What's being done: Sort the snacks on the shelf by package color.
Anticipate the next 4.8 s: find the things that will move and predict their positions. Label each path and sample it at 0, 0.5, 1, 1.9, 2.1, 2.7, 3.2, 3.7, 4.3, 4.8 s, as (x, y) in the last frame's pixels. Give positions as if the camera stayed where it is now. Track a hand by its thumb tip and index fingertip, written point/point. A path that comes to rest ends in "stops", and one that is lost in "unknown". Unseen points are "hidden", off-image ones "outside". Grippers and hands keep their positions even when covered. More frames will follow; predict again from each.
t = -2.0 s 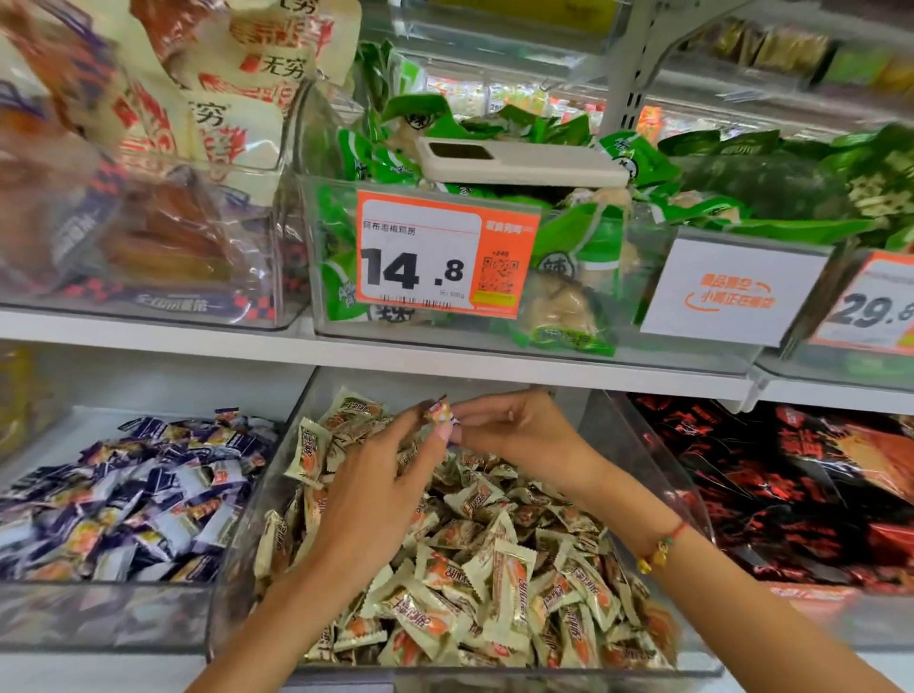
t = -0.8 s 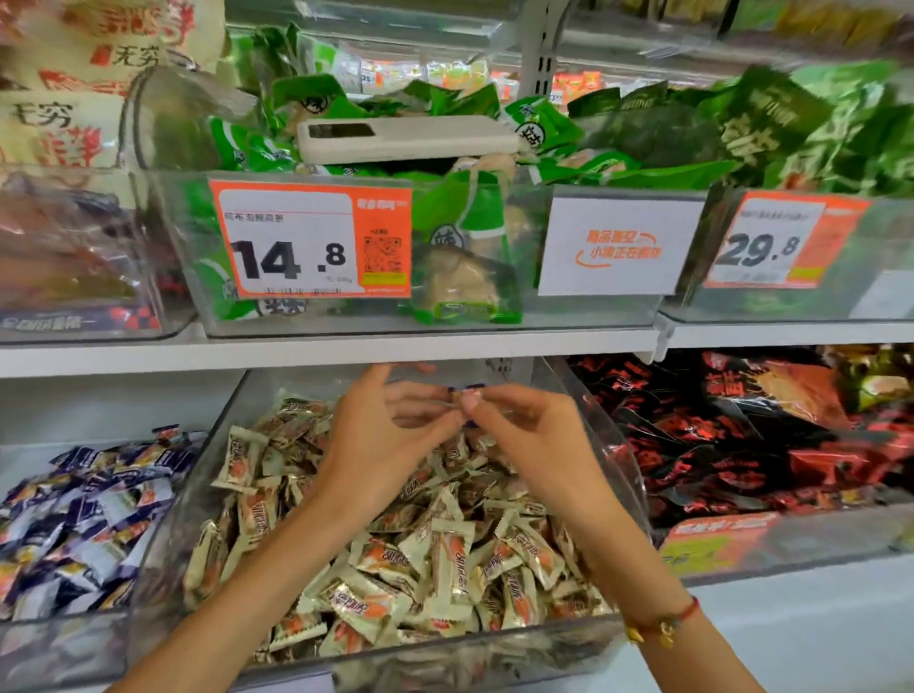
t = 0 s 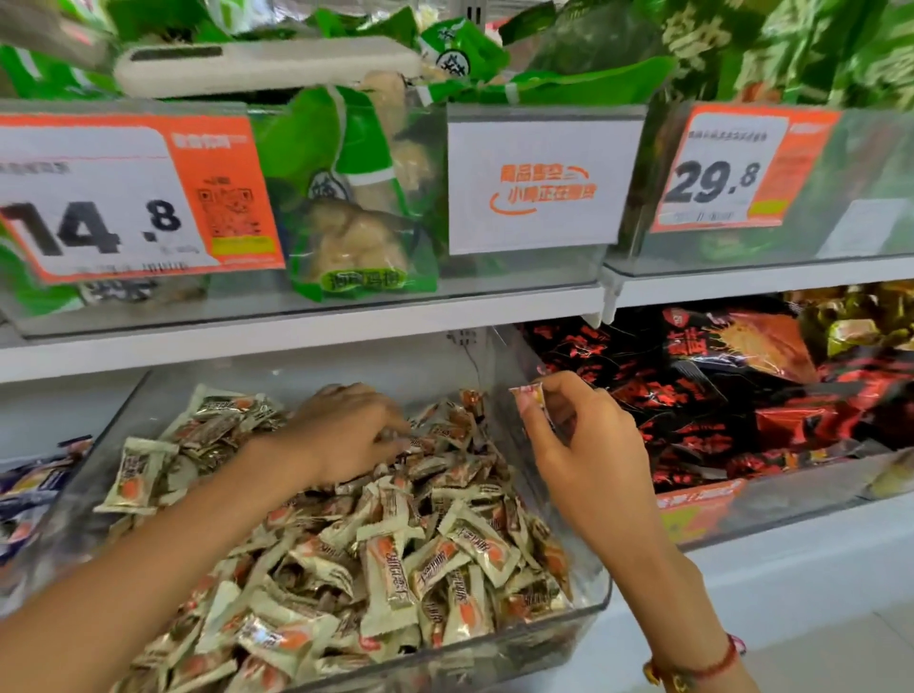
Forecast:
purple and white snack packets: (527, 394) (527, 396) (532, 397) (549, 384) (551, 388) (551, 407) (551, 398) (418, 461) outside hidden
purple and white snack packet: hidden hidden hidden hidden hidden hidden hidden (167, 529) outside hidden
left hand: (411, 439)/(418, 426) (445, 426)/(441, 420) (442, 437)/(438, 419) (438, 439)/(467, 419) (429, 429)/(447, 416) (484, 440)/(500, 405) (467, 437)/(472, 415) (168, 566)/(208, 508) outside (354, 412)/(386, 403)
right hand: (520, 394)/(523, 400) (523, 395)/(521, 407) (528, 389)/(528, 400) (527, 381)/(530, 370) (527, 387)/(518, 371) (510, 381)/(516, 401) (519, 373)/(524, 393) (379, 440)/(379, 439) outside (538, 441)/(524, 400)

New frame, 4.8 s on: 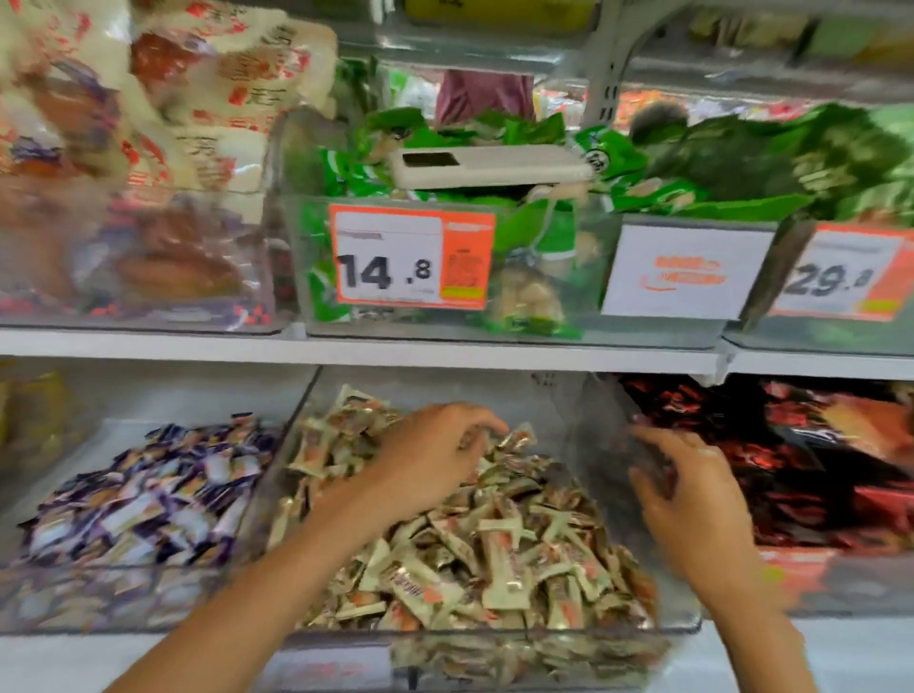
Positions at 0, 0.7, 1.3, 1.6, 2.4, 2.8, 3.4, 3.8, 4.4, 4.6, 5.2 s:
purple and white snack packets: hidden hidden hidden hidden (626, 425) (652, 428) (626, 451) (662, 448) (659, 463) (559, 466) (171, 453)
left hand: (488, 425)/(512, 422) (509, 486)/(522, 480) (521, 432)/(539, 438) (532, 482)/(539, 462) (604, 450)/(607, 435) (523, 482)/(526, 472) (580, 429)/(591, 418) (545, 468)/(566, 464) (538, 448)/(535, 429) (513, 477)/(513, 448) (136, 515)/(141, 526)
right hand: (637, 479)/(627, 440) (641, 495)/(609, 461) (626, 485)/(610, 461) (633, 479)/(615, 455) (613, 432)/(623, 420) (633, 437)/(634, 417) (597, 432)/(605, 431) (649, 427)/(657, 471) (610, 446)/(631, 471) (504, 460)/(517, 436) (154, 465)/(172, 425)

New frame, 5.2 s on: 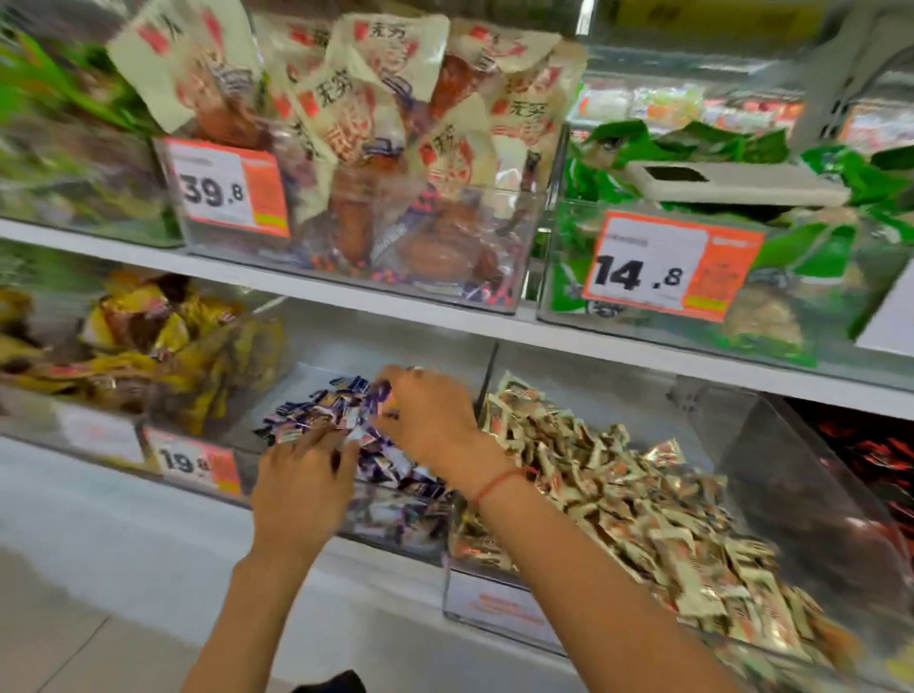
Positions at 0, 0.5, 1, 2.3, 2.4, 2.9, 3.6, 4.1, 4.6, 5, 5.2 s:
purple and white snack packet: hidden hidden hidden hidden hidden hidden hidden hidden (662, 466) (517, 394) (428, 422)
purple and white snack packet: hidden hidden hidden (614, 522) (614, 522) (614, 522) (614, 522) (566, 508) (486, 439) (417, 380) hidden
left hand: (351, 445)/(347, 455) (420, 442)/(419, 401) (520, 433)/(509, 392) (466, 463)/(470, 388) (464, 468)/(469, 393) (599, 526)/(618, 477) (561, 527)/(564, 526) (568, 511)/(579, 475) (568, 503)/(559, 476) (413, 379)/(423, 354) (404, 415)/(408, 375)
right hand: (373, 408)/(383, 379) (568, 527)/(549, 503) (537, 552)/(513, 484) (598, 489)/(576, 446) (636, 472)/(610, 434) (659, 521)/(639, 496) (583, 490)/(568, 452) (584, 498)/(595, 487) (656, 460)/(643, 441) (510, 400)/(509, 378) (444, 408)/(429, 382)

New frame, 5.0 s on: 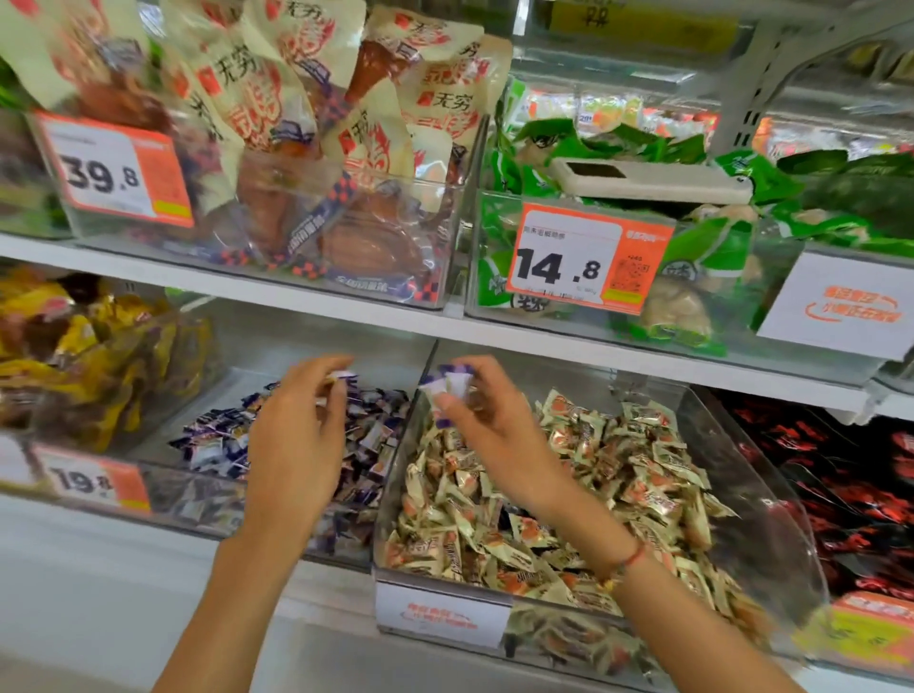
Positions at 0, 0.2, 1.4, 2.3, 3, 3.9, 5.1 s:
purple and white snack packet: (447, 391) (359, 423) hidden hidden hidden hidden hidden
purple and white snack packet: hidden hidden (595, 444) (471, 418) (447, 410) (291, 391) hidden
purple and white snack packet: hidden hidden hidden (498, 497) (551, 434) hidden hidden
left hand: (340, 379)/(352, 353) (335, 417)/(341, 375) (596, 452)/(580, 428) (485, 422)/(471, 399) (460, 416)/(444, 394) (306, 377)/(298, 382) (518, 443)/(524, 410)
right hand: (440, 398)/(440, 375) (375, 408)/(361, 382) (573, 475)/(564, 439) (512, 512)/(484, 473) (529, 454)/(525, 443) (354, 405)/(323, 379) (524, 415)/(512, 423)

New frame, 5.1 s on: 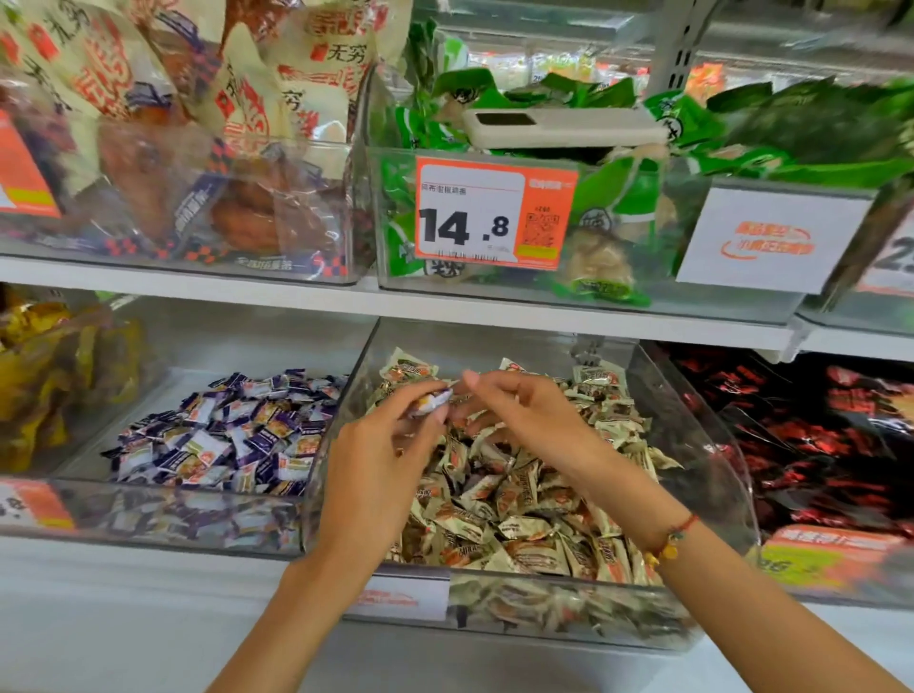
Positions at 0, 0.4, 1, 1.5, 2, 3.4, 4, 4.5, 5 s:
purple and white snack packet: (431, 403) (413, 409) (413, 413) (404, 410) (377, 417) hidden hidden hidden hidden
purple and white snack packet: hidden (459, 477) (463, 439) (431, 432) (389, 453) hidden hidden hidden hidden
left hand: (449, 415)/(453, 381) (428, 411)/(438, 393) (422, 410)/(439, 385) (426, 405)/(437, 402) (403, 426)/(406, 395) (361, 434)/(352, 389) (296, 378)/(294, 361) (350, 440)/(363, 389) (339, 435)/(341, 391)
right hand: (456, 386)/(446, 396) (466, 460)/(449, 457) (468, 430)/(468, 421) (439, 431)/(434, 425) (456, 481)/(462, 458) (471, 453)/(475, 459) (440, 455)/(429, 436) (400, 525)/(371, 466) (504, 418)/(508, 362)

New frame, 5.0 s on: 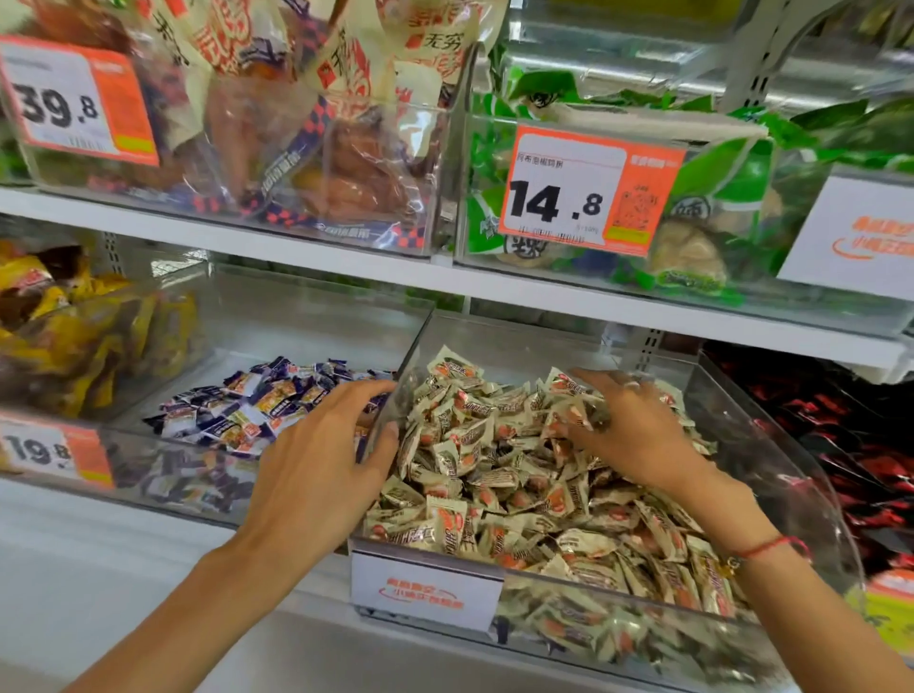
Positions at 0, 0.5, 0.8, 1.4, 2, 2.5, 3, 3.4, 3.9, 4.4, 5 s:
purple and white snack packet: hidden hidden hidden hidden hidden (424, 462) (424, 462) (424, 462) (486, 478) (519, 395) (334, 338)
left hand: (393, 416)/(399, 371) (391, 419)/(399, 382) (389, 420)/(396, 382) (389, 420)/(399, 380) (390, 419)/(397, 380) (387, 417)/(397, 380) (391, 428)/(401, 390) (399, 418)/(406, 373) (443, 457)/(476, 389) (507, 398)/(493, 334) (340, 332)/(345, 335)
right hand: (556, 425)/(563, 368) (464, 448)/(440, 414) (558, 417)/(550, 407) (458, 463)/(424, 440) (476, 431)/(459, 420) (513, 470)/(498, 468) (430, 496)/(443, 455) (435, 449)/(449, 447) (467, 454)/(438, 439) (525, 373)/(501, 355) (447, 327)/(422, 327)

